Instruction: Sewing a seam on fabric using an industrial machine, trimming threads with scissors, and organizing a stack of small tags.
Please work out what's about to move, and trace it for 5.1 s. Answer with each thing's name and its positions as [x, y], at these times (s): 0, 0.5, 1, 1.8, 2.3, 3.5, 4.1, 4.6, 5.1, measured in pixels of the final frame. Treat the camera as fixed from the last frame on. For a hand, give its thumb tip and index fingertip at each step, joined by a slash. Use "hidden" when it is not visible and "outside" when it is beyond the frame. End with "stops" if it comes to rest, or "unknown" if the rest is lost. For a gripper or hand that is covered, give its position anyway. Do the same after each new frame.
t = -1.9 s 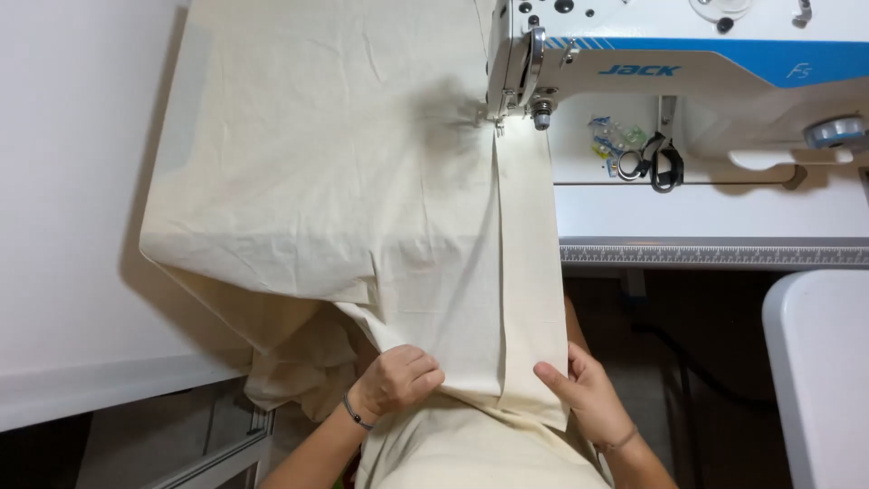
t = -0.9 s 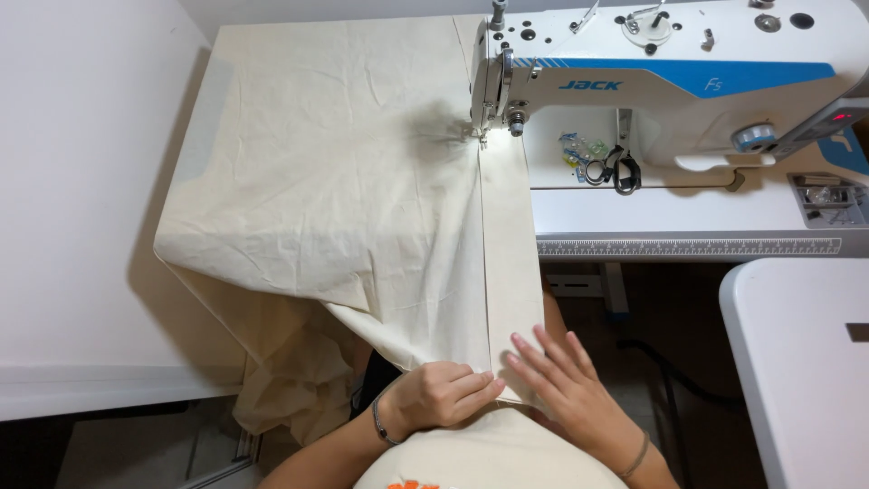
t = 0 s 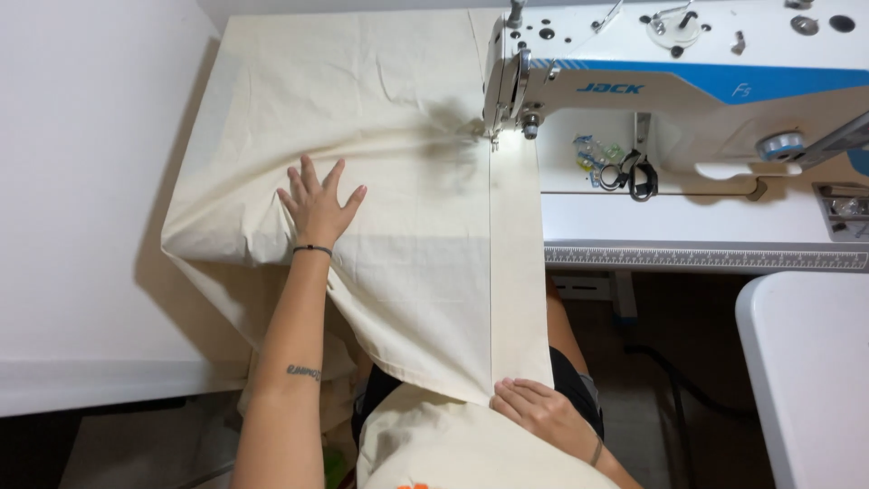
large cream fabric: [367, 204] [369, 208] [372, 201] [376, 194] [375, 190] [366, 162] [365, 162] [359, 161] [355, 158]
left hand: [363, 189]/[340, 163] [375, 196]/[336, 170] [377, 186]/[337, 161] [379, 161]/[340, 135] [375, 149]/[339, 127] [473, 106]/[482, 107] [483, 186]/[488, 142] [472, 156]/[484, 143] [471, 150]/[475, 151]
right hand: [505, 411]/[492, 401] [502, 405]/[495, 404] [508, 391]/[500, 382] [508, 359]/[495, 351] [504, 341]/[494, 334] [504, 355]/[499, 331] [503, 337]/[497, 330] [504, 335]/[494, 325] [502, 322]/[491, 315]

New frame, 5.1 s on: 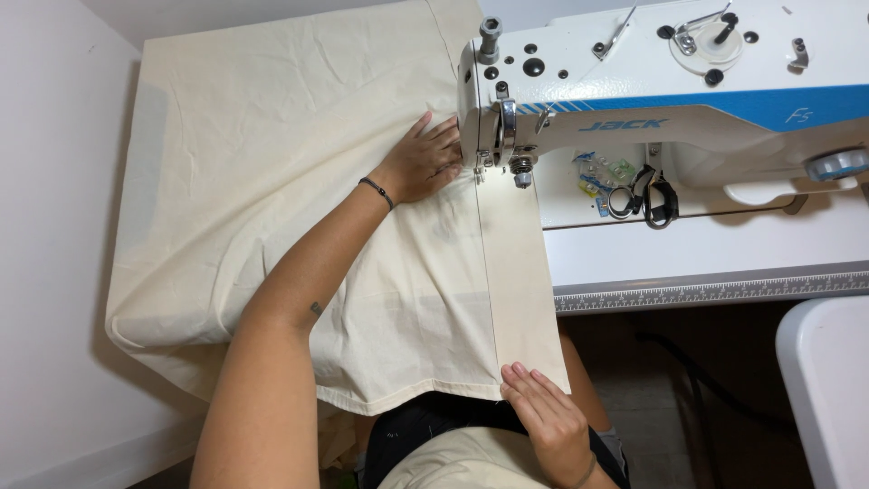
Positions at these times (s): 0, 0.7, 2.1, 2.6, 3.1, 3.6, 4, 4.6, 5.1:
large cream fabric: [319, 206] [307, 199] [284, 170] [285, 157] [285, 150] [280, 154] [295, 179] stops
left hand: [457, 168]/[462, 166] [448, 144]/[465, 130] [450, 95]/[476, 70] [447, 81]/[473, 53] [448, 72]/[474, 44] [454, 67]/[471, 35] [480, 241]/[487, 211] [474, 255]/[483, 233] [467, 232]/[482, 219]
right hand: [515, 395]/[501, 384] [503, 365]/[493, 357] [499, 303]/[483, 293] [493, 284]/[480, 271] [493, 273]/[478, 258] [492, 263]/[477, 244] [494, 260]/[482, 245] [473, 277]/[483, 236] [470, 262]/[480, 220]

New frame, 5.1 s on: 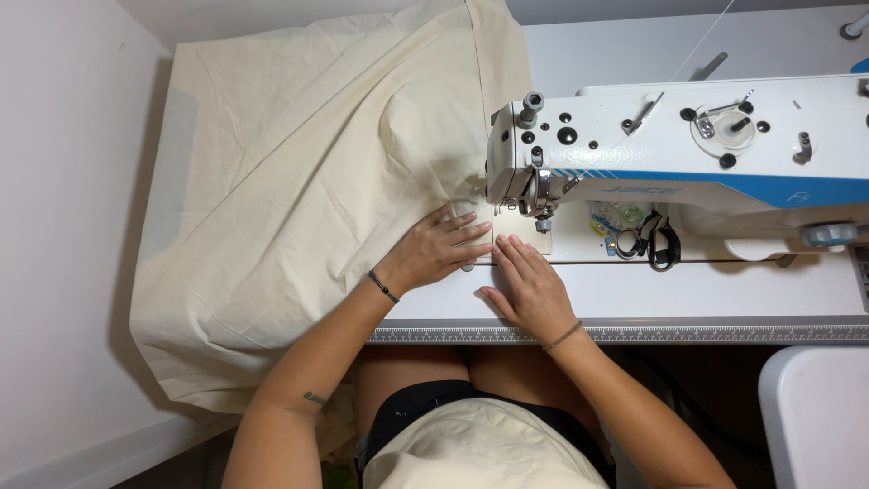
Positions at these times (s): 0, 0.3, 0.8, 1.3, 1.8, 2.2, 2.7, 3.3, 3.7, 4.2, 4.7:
left hand: [479, 259]/[493, 248] [478, 253]/[493, 244] [480, 241]/[494, 234] [477, 235]/[489, 227] [476, 230]/[488, 222] [474, 229]/[489, 219] [473, 216]/[485, 213] [469, 211]/[481, 210] [471, 219]/[487, 214] [471, 220]/[488, 215] [472, 209]/[482, 210]
right hand: [479, 289]/[491, 249] [480, 284]/[493, 244] [479, 273]/[495, 232] [512, 262]/[529, 233] [708, 266]/[740, 252] [706, 268]/[741, 251] [705, 272]/[740, 252] [707, 269]/[717, 257] [708, 266]/[710, 257] [702, 268]/[757, 257] [663, 270]/[662, 253]

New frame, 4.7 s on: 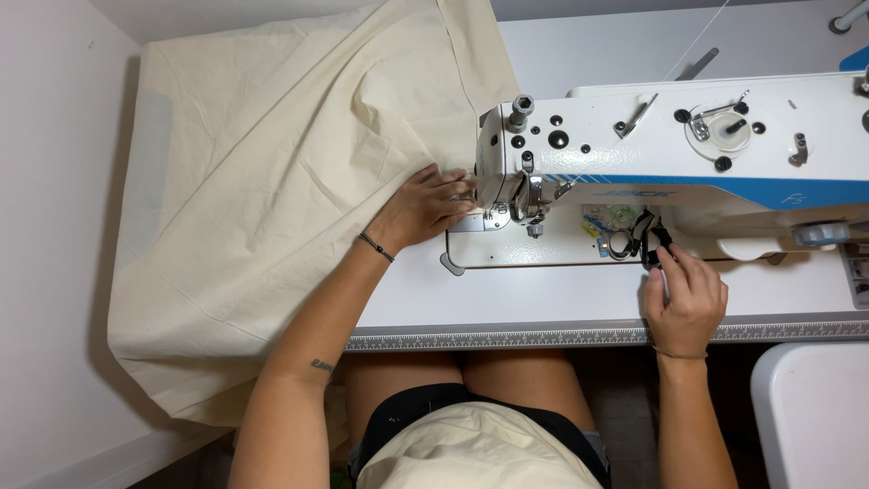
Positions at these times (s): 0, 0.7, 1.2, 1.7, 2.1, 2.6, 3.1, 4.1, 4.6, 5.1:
large cream fabric: [299, 185] [290, 195] [283, 180] [260, 197] [258, 199] [258, 186] [265, 182] stops
metal scissors with black handles: [642, 235] [648, 227] [673, 277] [498, 342] [442, 285] [436, 265] [446, 263] [497, 349] [507, 332] [514, 330]
left hand: [465, 209]/[475, 210] [467, 143]/[481, 143] [482, 162]/[488, 150] [419, 169]/[398, 172] [396, 181]/[378, 193] [397, 190]/[376, 205] [396, 191]/[376, 204] [436, 221]/[417, 214] [444, 239]/[436, 228] [453, 242]/[444, 227]
right hand: [660, 268]/[659, 251] [635, 241]/[649, 244] [644, 300]/[684, 307] [516, 389]/[509, 396] [459, 317]/[454, 337] [449, 308]/[456, 321] [450, 308]/[465, 318] [550, 402]/[545, 394] [572, 354]/[565, 377] [581, 351]/[574, 374]

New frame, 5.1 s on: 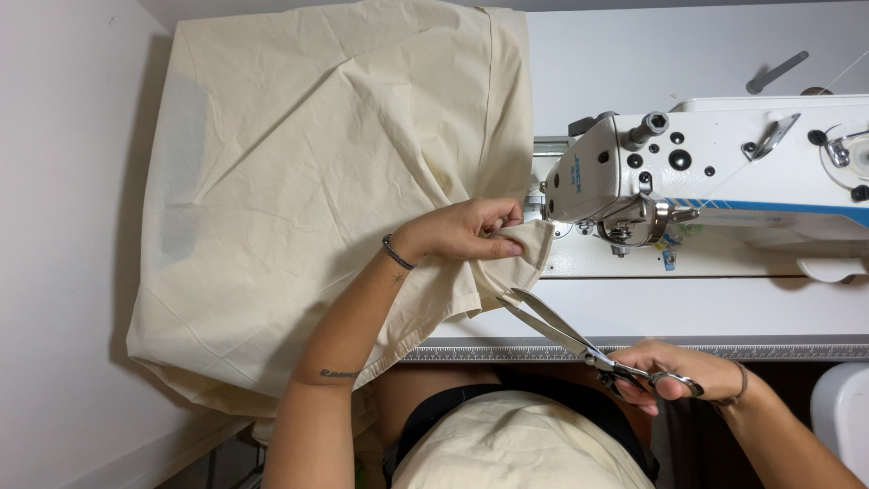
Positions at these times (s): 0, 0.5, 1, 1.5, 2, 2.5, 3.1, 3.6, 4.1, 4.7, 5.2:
large cream fabric: [326, 190] [330, 188] [330, 186] [329, 186] [331, 185] [324, 194] [326, 218] [304, 250] [325, 226] [312, 191] [325, 199]
metal scissors with black handles: [595, 356] [598, 353] [599, 350] [592, 350] [608, 355] [662, 299] [664, 291] stops
left hand: [518, 256]/[509, 239] [524, 258]/[518, 241] [526, 258]/[520, 242] [522, 263]/[515, 245] [502, 267]/[499, 267] [484, 245]/[465, 274] [503, 278]/[487, 305] outside [456, 279]/[439, 197] [152, 346]/[162, 337] [462, 234]/[463, 199]
right hand: [671, 383]/[642, 397] [679, 379]/[649, 394] [685, 371]/[651, 388] [675, 365]/[644, 385] [612, 407]/[638, 378] [698, 341]/[700, 314] [530, 334]/[518, 326] [462, 262]/[445, 238] outside/[366, 487] [421, 277]/[428, 216] [428, 282]/[427, 226]

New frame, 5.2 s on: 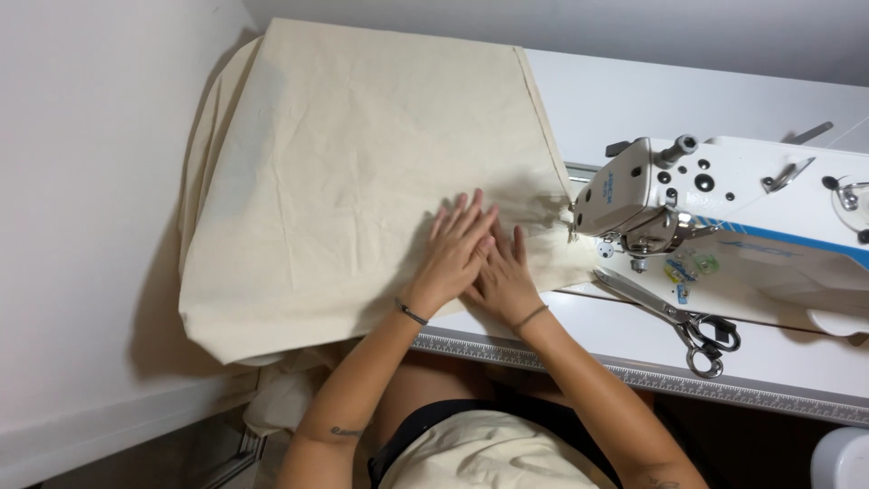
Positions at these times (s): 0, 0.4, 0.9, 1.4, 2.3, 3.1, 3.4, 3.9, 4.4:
large cream fabric: [373, 190] [361, 181] [355, 171] stops
metal scissors with black handles: [678, 318] [678, 318] [695, 314] [697, 307] [709, 316] stops
left hand: [493, 239]/[498, 209] [461, 256]/[466, 216] [444, 240]/[432, 245] [489, 171]/[482, 176] [496, 190]/[491, 186] [504, 164]/[505, 137] [498, 164]/[502, 150] [502, 170]/[505, 164] [507, 170]/[498, 139]
right hand: [452, 283]/[458, 232] [604, 311]/[617, 295] [691, 307]/[682, 292] [694, 315]/[686, 307] [498, 320]/[506, 278] [510, 284]/[533, 266] [511, 281]/[516, 274] [518, 275]/[523, 268] [512, 275]/[528, 280]

